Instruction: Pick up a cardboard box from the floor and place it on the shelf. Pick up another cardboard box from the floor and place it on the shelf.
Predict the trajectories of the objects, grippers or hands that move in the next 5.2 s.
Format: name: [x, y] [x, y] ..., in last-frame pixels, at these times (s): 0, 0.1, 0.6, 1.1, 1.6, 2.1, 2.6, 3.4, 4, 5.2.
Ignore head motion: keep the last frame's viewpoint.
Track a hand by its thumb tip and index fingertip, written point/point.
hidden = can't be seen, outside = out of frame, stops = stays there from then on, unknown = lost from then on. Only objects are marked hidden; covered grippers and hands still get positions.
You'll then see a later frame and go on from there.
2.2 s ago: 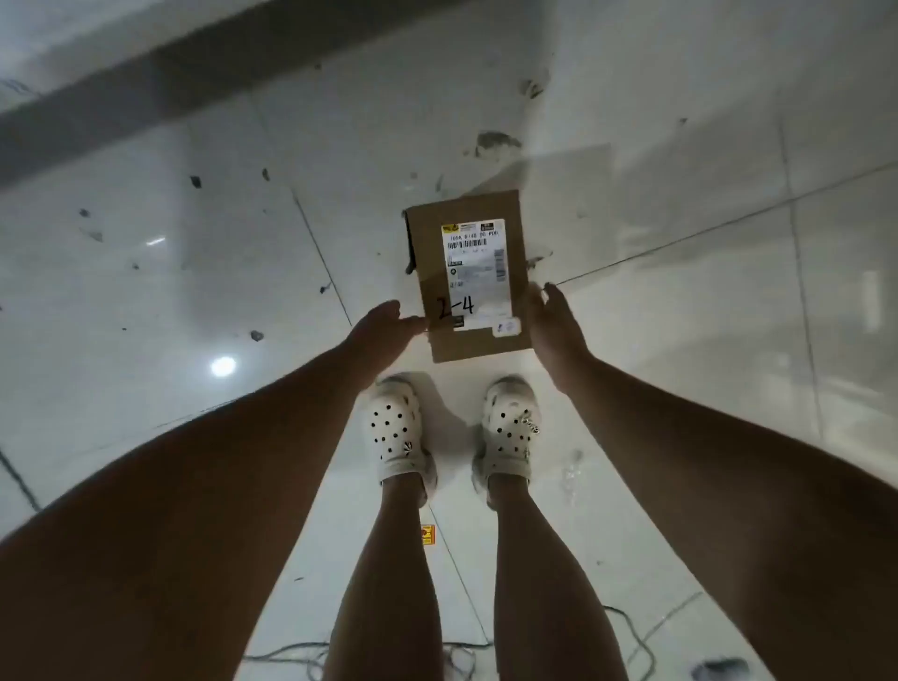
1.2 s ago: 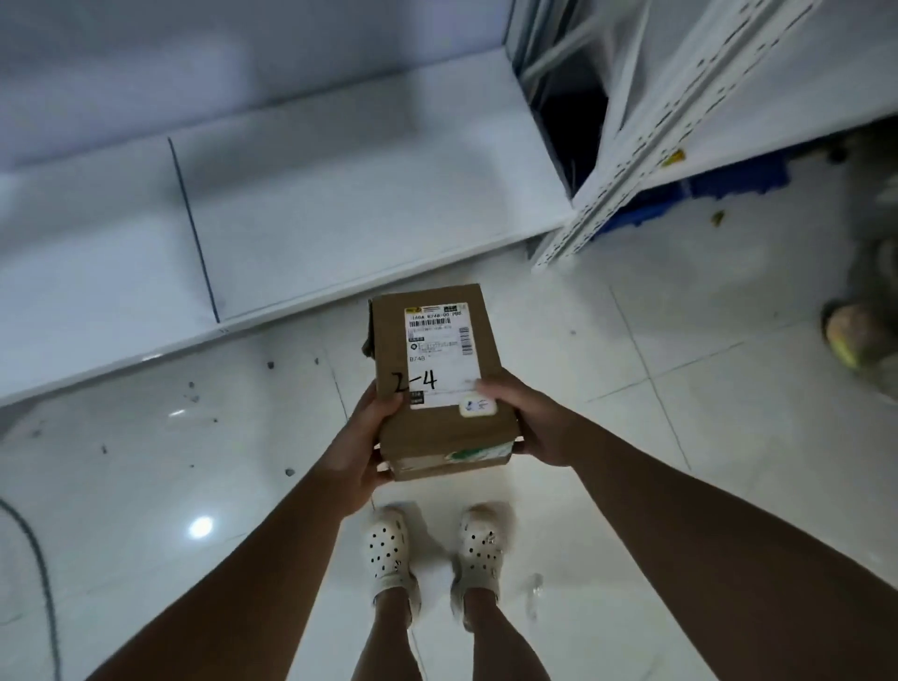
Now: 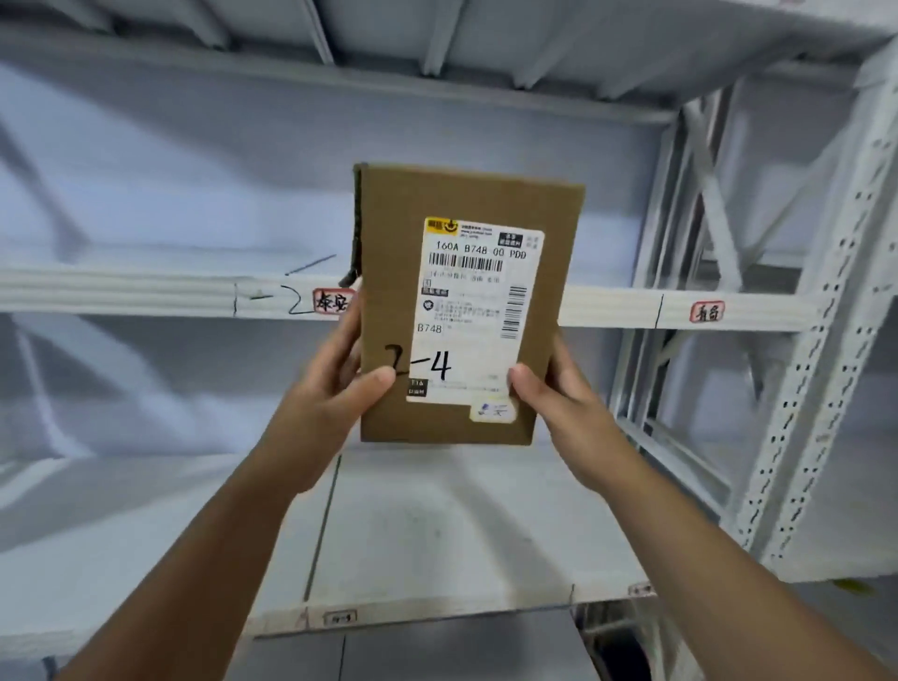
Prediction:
cardboard box marked 2-4: [463, 306] [428, 246] [331, 169] [339, 185] stops
left hand: [397, 377]/[383, 308] [345, 305]/[342, 238] [283, 189]/[288, 152] [301, 247]/[298, 250] [307, 219]/[261, 163] [479, 311]/[477, 260] [582, 485]/[543, 406] [464, 673]/[457, 567] outside outside
right hand: [500, 369]/[521, 304] [463, 311]/[480, 252] [374, 209]/[385, 164] [381, 238]/[376, 239] [395, 240]/[422, 202] [549, 327]/[543, 274] [668, 456]/[665, 398] [588, 630]/[590, 562] outside outside

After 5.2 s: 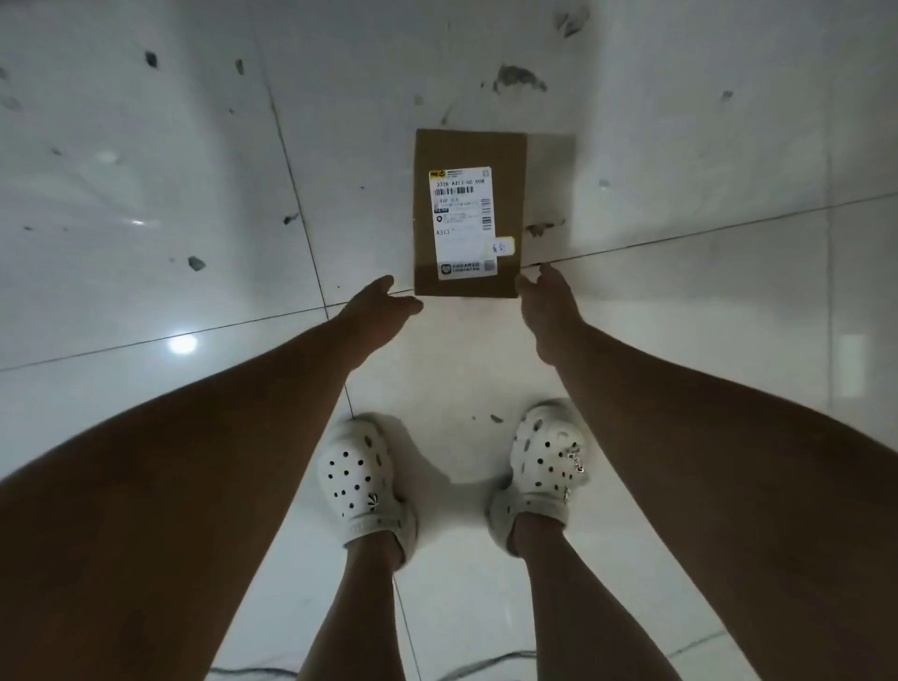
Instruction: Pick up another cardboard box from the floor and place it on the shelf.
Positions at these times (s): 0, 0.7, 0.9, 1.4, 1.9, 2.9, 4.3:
cardboard box with white shipping label: [469, 213] [463, 304] [473, 284] hidden hidden hidden hidden
left hand: [421, 301]/[392, 276] [418, 292]/[402, 314] [426, 290]/[433, 307] unknown
right hand: [520, 278]/[543, 265] [500, 288]/[506, 305] [513, 270]/[508, 265] unknown

